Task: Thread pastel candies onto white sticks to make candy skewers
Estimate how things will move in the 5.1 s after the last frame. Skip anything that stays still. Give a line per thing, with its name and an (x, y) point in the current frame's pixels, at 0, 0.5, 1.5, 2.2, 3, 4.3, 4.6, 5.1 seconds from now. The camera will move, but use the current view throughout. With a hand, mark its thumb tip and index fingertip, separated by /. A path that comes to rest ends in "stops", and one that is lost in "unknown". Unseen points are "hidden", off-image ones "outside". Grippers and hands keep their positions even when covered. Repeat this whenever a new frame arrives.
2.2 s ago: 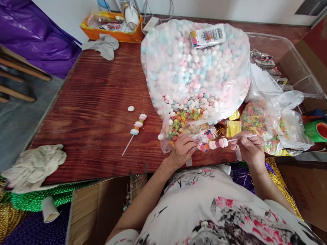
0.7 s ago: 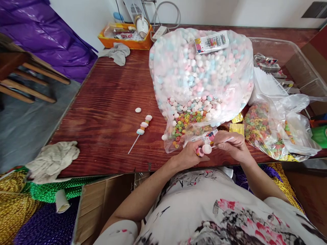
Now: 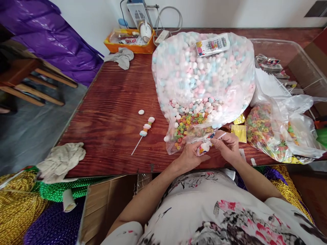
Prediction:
pastel candy skewer: (205, 146) (203, 146) (201, 147) (200, 157) (201, 153) (202, 157) (203, 152) (200, 145)
clear printed candy wrapper: (200, 150) (196, 148) (195, 151) (195, 160) (195, 154) (197, 163) (198, 157) (198, 146)
left hand: (209, 156)/(206, 151) (200, 147)/(195, 150) (207, 156)/(200, 153) (201, 185)/(194, 170) (207, 161)/(199, 159) (198, 179)/(204, 165) (209, 173)/(200, 167) (206, 154)/(204, 144)
right hand: (211, 140)/(214, 145) (211, 143)/(214, 150) (207, 147)/(204, 149) (209, 153)/(204, 156) (211, 153)/(208, 153) (210, 153)/(211, 152) (212, 146)/(217, 148) (203, 142)/(207, 145)

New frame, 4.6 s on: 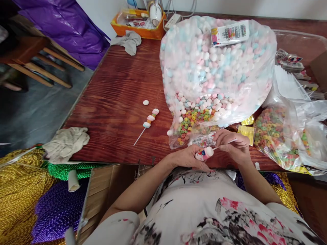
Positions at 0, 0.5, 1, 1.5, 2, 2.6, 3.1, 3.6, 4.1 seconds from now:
pastel candy skewer: (208, 152) (205, 143) (196, 143) (203, 149) (192, 156) (193, 154) (194, 152) (198, 155) hidden
clear printed candy wrapper: (201, 156) (203, 145) (198, 143) (203, 154) (189, 162) (192, 157) (193, 154) (198, 158) hidden
left hand: (212, 175)/(202, 166) (210, 154)/(208, 143) (196, 133)/(197, 135) (205, 144)/(207, 144) (203, 148)/(195, 155) (199, 159)/(201, 159) (199, 147)/(199, 151) (205, 148)/(203, 156) unknown
right hand: (219, 148)/(223, 150) (209, 142)/(212, 144) (204, 144)/(206, 132) (207, 140)/(204, 142) (205, 147)/(198, 142) (204, 154)/(205, 160) (221, 134)/(219, 136) (212, 153)/(198, 148) (208, 151)/(202, 145)

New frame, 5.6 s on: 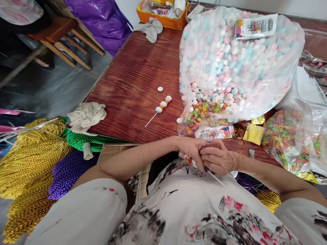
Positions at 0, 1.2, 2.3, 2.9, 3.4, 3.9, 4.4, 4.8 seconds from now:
pastel candy skewer: (197, 164) (204, 115) hidden hidden hidden hidden hidden hidden
pastel candy skewer: (161, 107) (161, 107) (161, 107) (161, 108) (171, 102) (253, 110) (255, 138) (244, 136)
clear printed candy wrapper: (190, 160) (204, 109) hidden hidden hidden hidden hidden hidden
clear printed candy wrapper: hidden hidden (210, 132) (204, 132) (201, 132) (217, 131) (218, 134) (213, 135)
left hand: (202, 178)/(210, 166) (202, 135)/(201, 112) (161, 157)/(161, 154) (219, 141)/(226, 140) (214, 137)/(216, 135) (211, 135)/(211, 138) (210, 135)/(208, 138) (211, 135)/(205, 137)
right hand: (205, 165)/(205, 165) (208, 126)/(208, 132) (209, 138)/(209, 141) (149, 123)/(154, 128) (159, 84)/(170, 96) (314, 111)/(294, 110) (293, 145)/(282, 143) (281, 140)/(269, 139)

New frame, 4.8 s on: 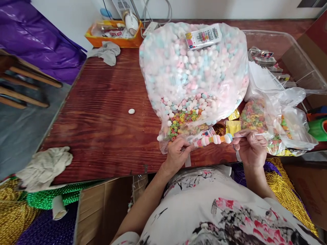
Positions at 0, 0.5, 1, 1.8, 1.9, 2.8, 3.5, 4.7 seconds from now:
pastel candy skewer: (221, 139) (205, 153) (201, 154) (200, 153) (198, 161) (196, 152) (192, 157) hidden
clear printed candy wrapper: (195, 144) (193, 149) (191, 150) (193, 154) (194, 159) (194, 153) (190, 157) hidden
left hand: (194, 146)/(189, 149) (191, 152)/(189, 154) (197, 160)/(195, 145) (205, 161)/(199, 154) (207, 174)/(204, 159) (205, 164)/(203, 134) (205, 170)/(196, 161) (202, 161)/(200, 159)
right hand: (250, 134)/(241, 136) (235, 145)/(226, 147) (230, 146)/(221, 142) (220, 143)/(215, 143) (214, 149)/(209, 150) (207, 137)/(205, 139) (202, 144)/(198, 144) (190, 156)/(187, 161)

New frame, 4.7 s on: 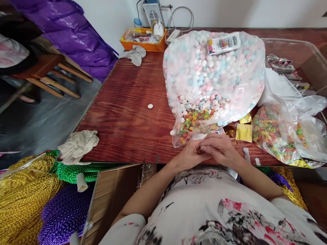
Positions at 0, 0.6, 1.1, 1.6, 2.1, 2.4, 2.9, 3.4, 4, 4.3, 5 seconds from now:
pastel candy skewer: hidden (198, 154) (204, 141) (196, 147) (198, 155) (198, 156) (198, 154) (197, 152) (199, 153) (204, 151) (200, 149)
clear printed candy wrapper: hidden (203, 152) (204, 144) (194, 153) (197, 156) (198, 157) (196, 156) (194, 156) (196, 157) (202, 153) (198, 153)
gold twist tie: hidden hidden hidden hidden hidden hidden hidden hidden (232, 129) (219, 140) (206, 144)
left hand: (213, 156)/(211, 154) (205, 144)/(206, 148) unknown
right hand: (204, 148)/(200, 152) (208, 139)/(206, 142) (206, 134)/(205, 134) (207, 131)/(201, 128) (203, 152)/(206, 156) (206, 151)/(201, 147) (207, 154)/(210, 161) (228, 134)/(227, 136) (232, 134)/(231, 135) (224, 140)/(220, 139) (209, 145)/(210, 142)

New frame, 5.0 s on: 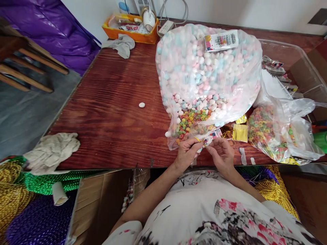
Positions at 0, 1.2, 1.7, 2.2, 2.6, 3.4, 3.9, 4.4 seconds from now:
pastel candy skewer: (198, 152) (197, 170) (200, 145) (203, 153) (175, 152) (100, 201) hidden hidden
clear printed candy wrapper: (196, 156) (193, 170) (199, 147) (209, 158) (173, 153) hidden hidden hidden
gold twist tie: (204, 146) hidden (201, 135) (191, 141) hidden hidden hidden hidden
left hand: (204, 142)/(202, 148) (201, 179)/(199, 172) (205, 172)/(206, 173) (187, 146)/(188, 130) (177, 153)/(181, 149) (98, 211)/(102, 206) (143, 107)/(144, 104) (148, 109)/(148, 109)
right hand: (207, 147)/(208, 144) (205, 172)/(204, 172) (204, 137)/(207, 143) (193, 143)/(193, 145) (182, 150)/(184, 154) (166, 141)/(164, 140) (189, 115)/(183, 112) (239, 133)/(235, 131)

